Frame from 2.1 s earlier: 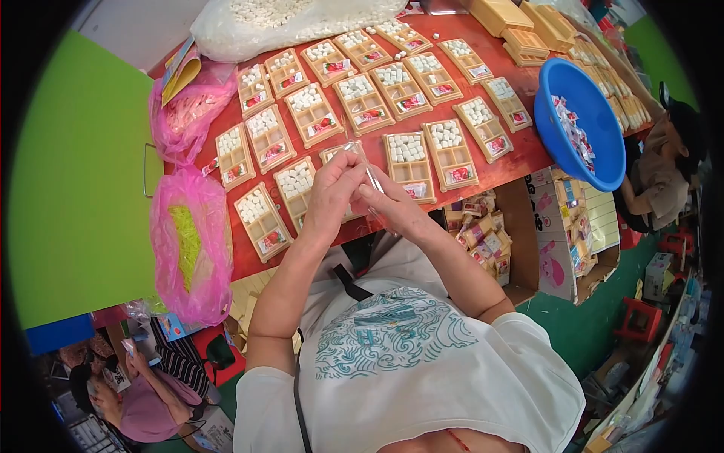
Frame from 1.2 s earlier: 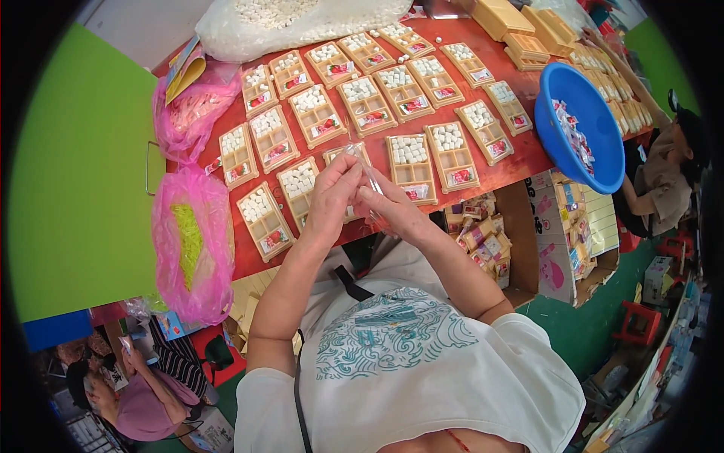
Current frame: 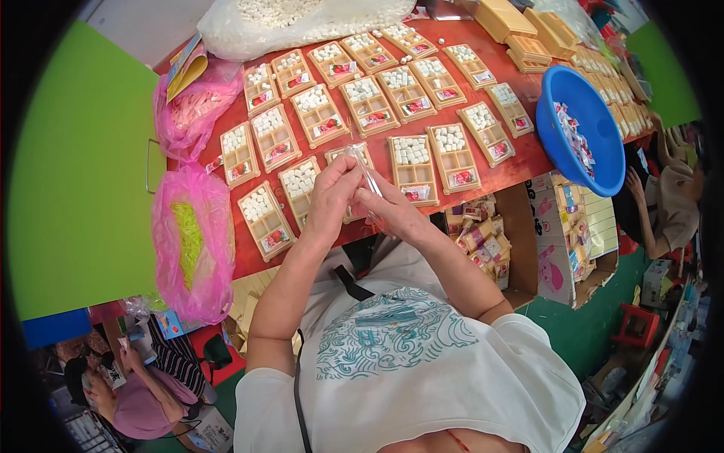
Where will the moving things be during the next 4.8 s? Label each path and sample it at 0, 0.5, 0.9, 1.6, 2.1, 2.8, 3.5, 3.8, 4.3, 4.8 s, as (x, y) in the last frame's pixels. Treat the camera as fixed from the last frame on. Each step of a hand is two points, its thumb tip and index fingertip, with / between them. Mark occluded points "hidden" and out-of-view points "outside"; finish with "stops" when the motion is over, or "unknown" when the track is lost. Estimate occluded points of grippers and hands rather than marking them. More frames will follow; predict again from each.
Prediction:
clear plastic lid: (364, 179) (358, 184) (352, 204) (345, 216) (337, 220) (337, 209) (291, 192) (284, 191) (278, 190) (273, 188)
clear plastic lid: (369, 178) (364, 180) (361, 185) (366, 198) (360, 194) (377, 154) (319, 72) (317, 80) (314, 87) (299, 103)
left hand: (357, 168)/(363, 176) (351, 169)/(360, 175) (347, 171)/(355, 178) (343, 181)/(352, 188) (316, 200)/(328, 203) (346, 183)/(348, 181) (275, 194)/(277, 193) (269, 194)/(271, 192) (267, 193)/(270, 191) (272, 187)/(275, 185)
right hand: (358, 191)/(350, 168) (356, 194)/(346, 177) (360, 189)/(343, 178) (369, 185)/(346, 175) (414, 171)/(370, 152) (372, 169)/(369, 131) (328, 68)/(322, 79) (317, 69)/(315, 79) (320, 71)/(318, 82) (309, 82)/(303, 92)

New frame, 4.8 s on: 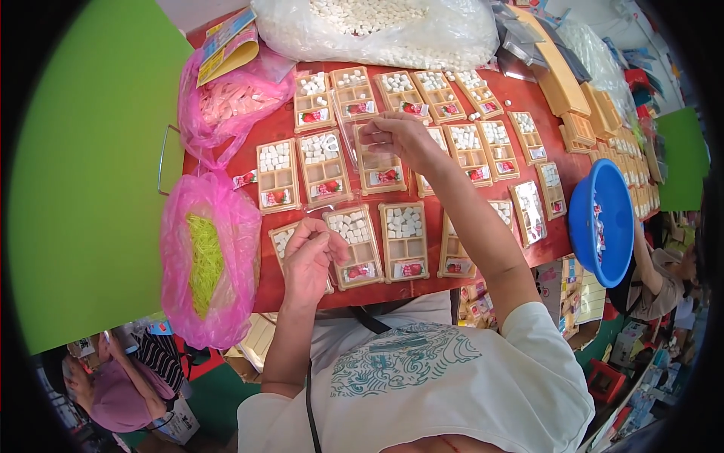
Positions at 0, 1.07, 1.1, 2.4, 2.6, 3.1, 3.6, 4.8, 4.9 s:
clear plastic lid: (322, 236) (380, 159) (380, 158) (383, 157) (379, 158) (375, 158) (372, 158) (368, 159) (366, 159)
clear plastic lid: (360, 136) (482, 180) (482, 183) (490, 226) (486, 227) (480, 226) (471, 227) stops
left hand: (321, 235)/(325, 232) (365, 144)/(362, 133) (364, 143)/(360, 131) (390, 156)/(381, 128) (401, 171)/(389, 136) (403, 168)/(374, 135) (392, 168)/(375, 132) (376, 165)/(363, 142) (376, 166)/(360, 140)
right hand: (378, 116)/(367, 125) (504, 161)/(490, 162) (507, 167)/(494, 168) (514, 211)/(503, 214) (511, 211)/(501, 215) (502, 210)/(491, 211) (495, 214)/(486, 217) (490, 216)/(481, 218) (489, 216)/(478, 218)

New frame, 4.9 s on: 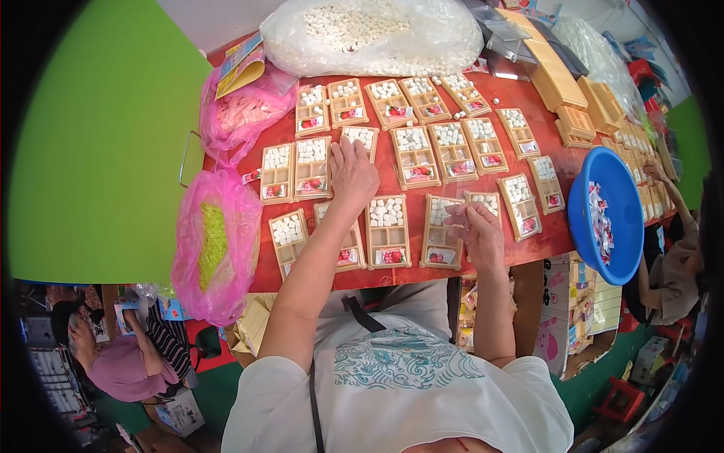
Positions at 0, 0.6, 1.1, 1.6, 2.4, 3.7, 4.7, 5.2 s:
clear plastic lid: (452, 219) (457, 156) (401, 171) (455, 158) (479, 161) (414, 156) stops
left hand: (369, 166)/(354, 143) (384, 160)/(354, 137) (395, 152)/(402, 148) (409, 153)/(415, 149) (405, 141)/(411, 129) (366, 174)/(365, 168) (408, 174)/(403, 169) (401, 167)/(399, 159)
right hand: (473, 207)/(462, 208) (464, 147)/(457, 141) (408, 192)/(405, 161) (466, 158)/(464, 146) (488, 160)/(486, 149) (426, 155)/(430, 141) (431, 164)/(434, 150) (420, 166)/(424, 152)

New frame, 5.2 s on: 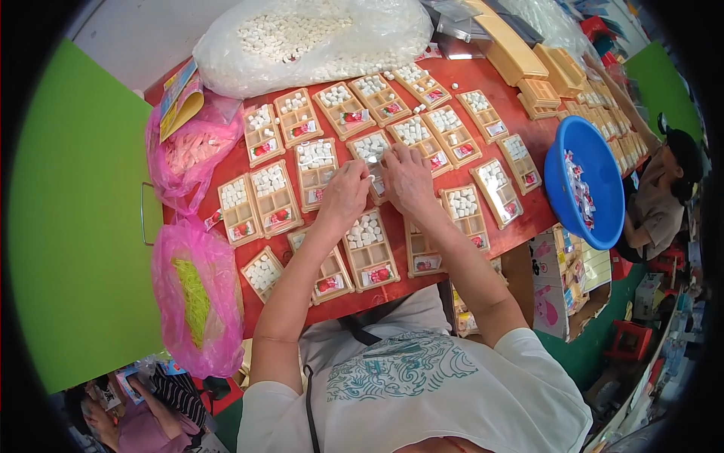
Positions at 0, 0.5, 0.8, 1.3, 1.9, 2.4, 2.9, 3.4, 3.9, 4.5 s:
left hand: (367, 178)/(363, 170) (379, 176)/(378, 169) (388, 173)/(385, 149) (387, 184)/(386, 155) (384, 179)/(378, 149) (357, 164)/(356, 139) (346, 171)/(324, 140) (347, 175)/(327, 143) (346, 179)/(331, 147) (350, 170)/(332, 138)
right hand: (386, 171)/(387, 156) (386, 172)/(379, 173) (410, 135)/(409, 133) (409, 137)/(403, 129) (389, 158)/(384, 147) (363, 165)/(358, 141) (360, 164)/(354, 139) (355, 162)/(352, 140) (352, 161)/(350, 136) (359, 154)/(353, 137)

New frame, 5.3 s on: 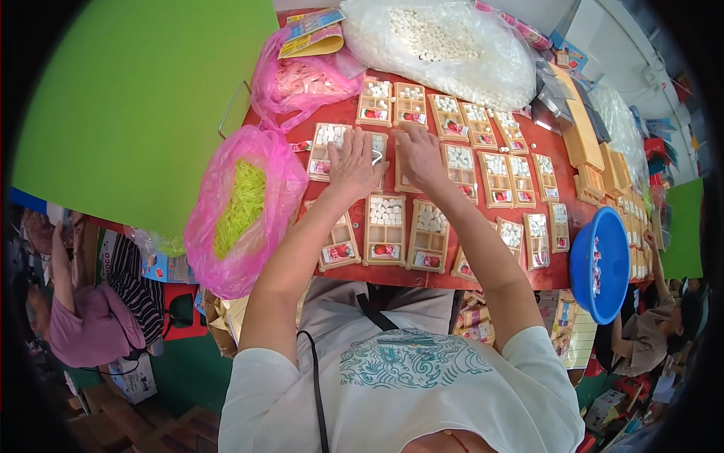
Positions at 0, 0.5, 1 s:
left hand: (386, 163)/(366, 131) (378, 170)/(367, 136) (379, 183)/(368, 154)
right hand: (400, 146)/(395, 132) (381, 149)/(375, 132) (377, 146)/(374, 127)

